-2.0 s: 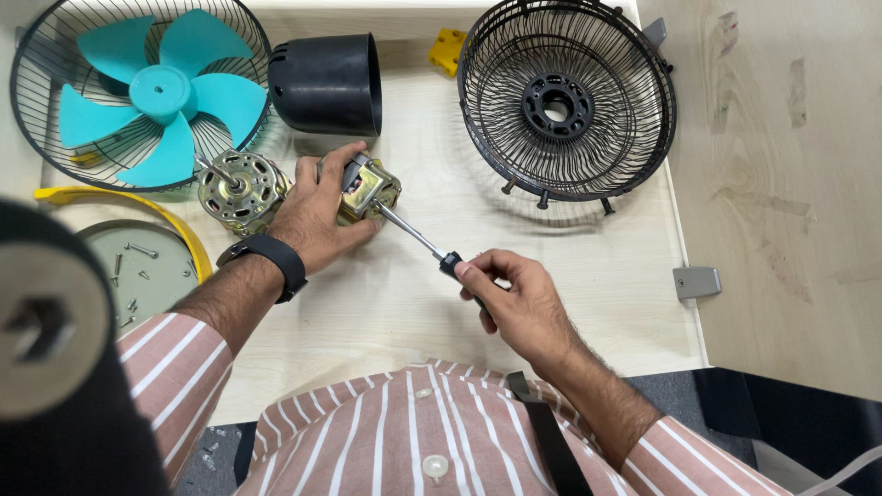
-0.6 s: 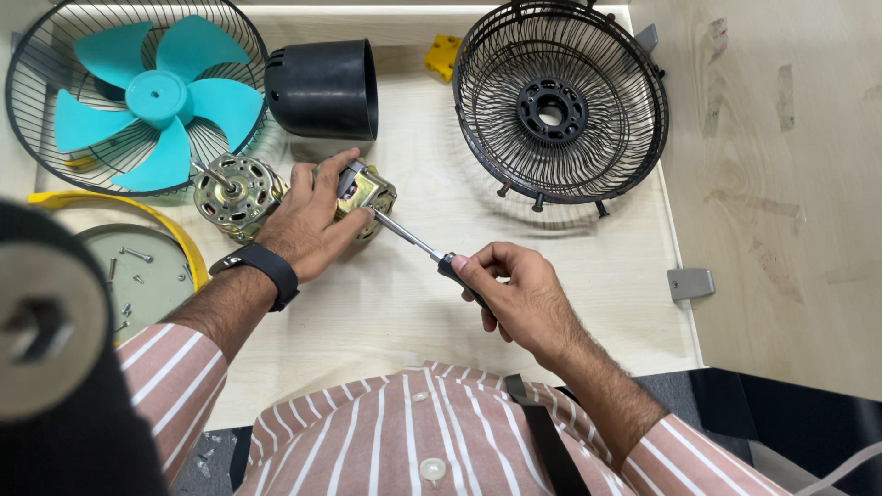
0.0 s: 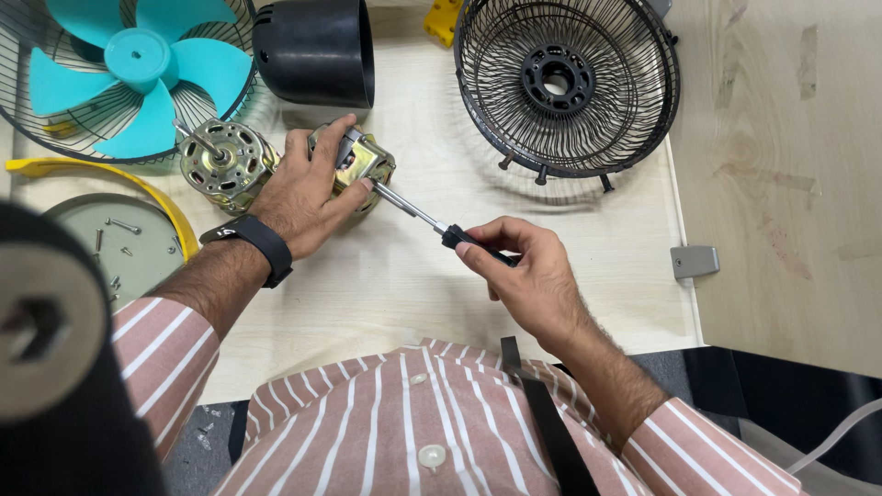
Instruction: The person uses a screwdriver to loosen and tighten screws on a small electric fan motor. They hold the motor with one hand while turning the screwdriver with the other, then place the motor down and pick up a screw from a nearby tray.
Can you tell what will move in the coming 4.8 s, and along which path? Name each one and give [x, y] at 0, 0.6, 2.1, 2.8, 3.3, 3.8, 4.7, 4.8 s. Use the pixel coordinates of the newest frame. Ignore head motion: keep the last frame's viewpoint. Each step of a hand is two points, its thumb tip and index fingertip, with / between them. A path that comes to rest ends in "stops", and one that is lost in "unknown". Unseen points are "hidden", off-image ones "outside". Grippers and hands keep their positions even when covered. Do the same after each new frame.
left hand: [366, 184]/[347, 116] [369, 200]/[347, 116] [365, 209]/[351, 116] [365, 206]/[347, 114] stops
right hand: [462, 249]/[466, 246] [462, 256]/[478, 241] [473, 234]/[470, 247] [455, 248]/[459, 232] [454, 270]/[466, 236] [462, 241]/[452, 259] [465, 232]/[456, 248] [442, 260]/[464, 244]

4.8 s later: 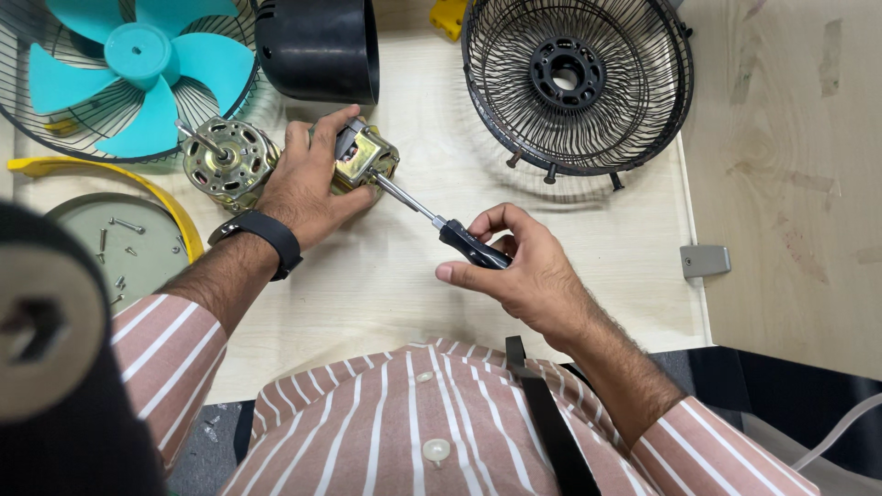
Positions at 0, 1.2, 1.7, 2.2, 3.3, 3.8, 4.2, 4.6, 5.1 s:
right hand: [450, 260]/[471, 244] [467, 233]/[465, 252] [466, 232]/[467, 257] [460, 247]/[468, 251] [456, 253]/[470, 244] [439, 251]/[458, 238] [461, 239]/[474, 242] [467, 235]/[467, 253] [466, 246]/[477, 251]

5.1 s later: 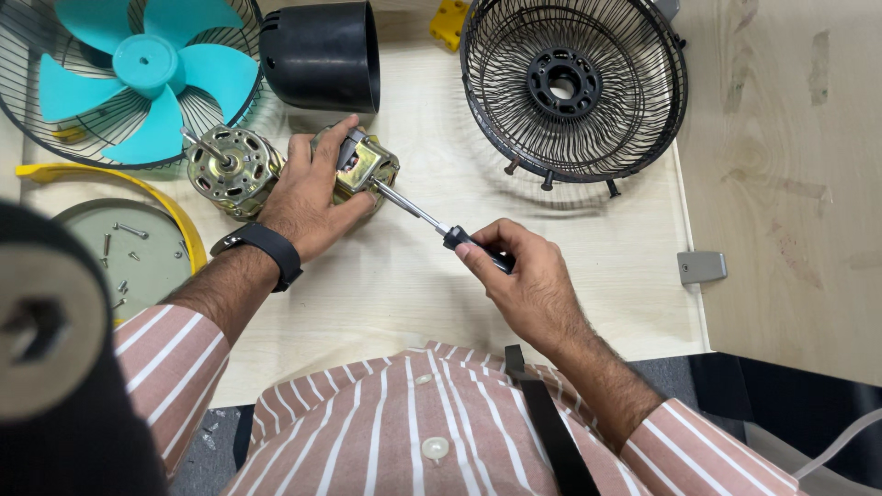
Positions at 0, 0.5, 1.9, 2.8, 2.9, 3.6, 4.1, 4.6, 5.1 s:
right hand: [464, 252]/[475, 257] [455, 264]/[470, 246] [463, 259]/[479, 251] [470, 241]/[476, 250] [448, 265]/[479, 244] [448, 274]/[475, 244] [467, 253]/[484, 231] [473, 242]/[481, 246] [467, 249]/[484, 247]

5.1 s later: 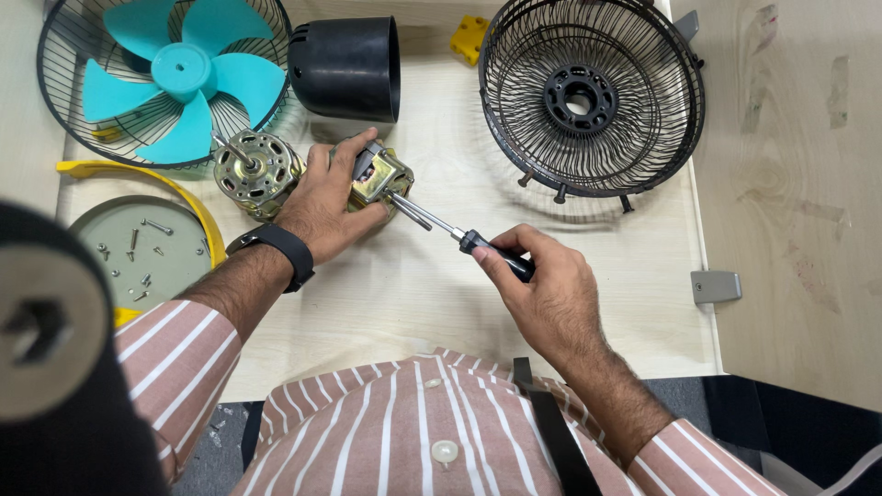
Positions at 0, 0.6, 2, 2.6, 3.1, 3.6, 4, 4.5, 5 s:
black-handled screwdriver: [463, 237] [464, 237] [455, 241] [462, 247] [483, 232] [485, 228] [490, 221] [476, 222] [484, 203]
brass-colored fan motor: [371, 176] [371, 176] [371, 175] [376, 181] [377, 176] [380, 177] [403, 185] [391, 197] [393, 189]
left hand: [384, 216]/[369, 132] [384, 214]/[371, 132] [383, 216]/[370, 132] [400, 214]/[381, 136] [401, 205]/[376, 138] [398, 191]/[370, 133] [398, 179]/[361, 151] [381, 185]/[350, 179] [401, 212]/[362, 155]
right hand: [479, 258]/[496, 257] [488, 260]/[499, 262] [455, 280]/[485, 243] [472, 252]/[493, 274] [490, 247]/[511, 269] [491, 250]/[513, 259] [494, 246]/[511, 256] [483, 253]/[498, 254] [496, 240]/[514, 222]

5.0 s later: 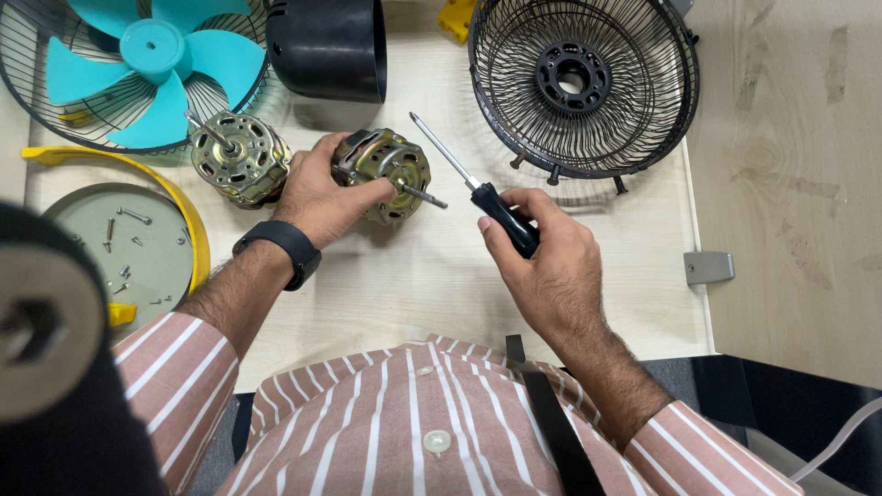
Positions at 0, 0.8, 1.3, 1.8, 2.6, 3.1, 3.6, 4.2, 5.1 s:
black-handled screwdriver: [475, 186] [459, 220] [459, 223] [455, 226] [448, 238] [454, 227] stops
brass-colored fan motor: [382, 174] [365, 150] stops
left hand: [390, 198]/[348, 139] [377, 193]/[330, 110] stops
right hand: [488, 224]/[506, 205] [473, 247]/[491, 233] [474, 248]/[490, 235] [471, 249]/[485, 249] [465, 251]/[469, 266] [467, 249]/[474, 245] [474, 253]/[489, 238] [456, 271]/[476, 234] [469, 257]/[478, 235]

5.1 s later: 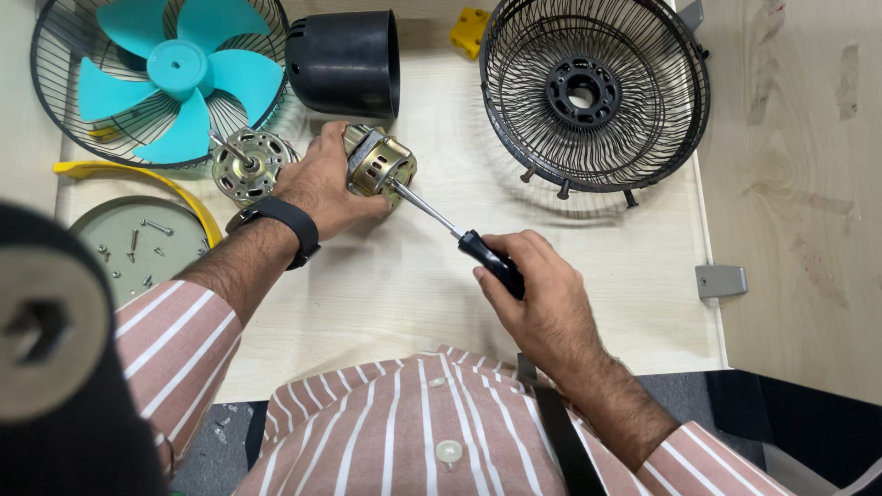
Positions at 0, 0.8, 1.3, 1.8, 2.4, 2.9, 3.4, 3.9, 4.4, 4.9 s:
black-handled screwdriver: [460, 236] [465, 220] [446, 230] [452, 210] [463, 196] [469, 204] [476, 208] [484, 209] [481, 207] [488, 213]
brass-colored fan motor: [376, 164] [402, 172] [424, 204] [422, 197] [418, 182] [421, 185] [422, 188] stops
left hand: [386, 208]/[342, 125] [400, 154]/[355, 129] [399, 196]/[376, 210] [406, 194]/[384, 183] [433, 212]/[435, 128] [437, 196]/[432, 138] [442, 219]/[434, 143] [431, 233]/[419, 163] [434, 233]/[401, 180] [428, 231]/[408, 191]
right hand: [478, 268]/[487, 246] [481, 251]/[485, 244] [461, 258]/[474, 237] [466, 227]/[482, 208] [461, 213]/[475, 186] [429, 215]/[477, 209] [446, 211]/[466, 185] [435, 230]/[474, 204] [429, 228]/[466, 199] [431, 230]/[470, 206]

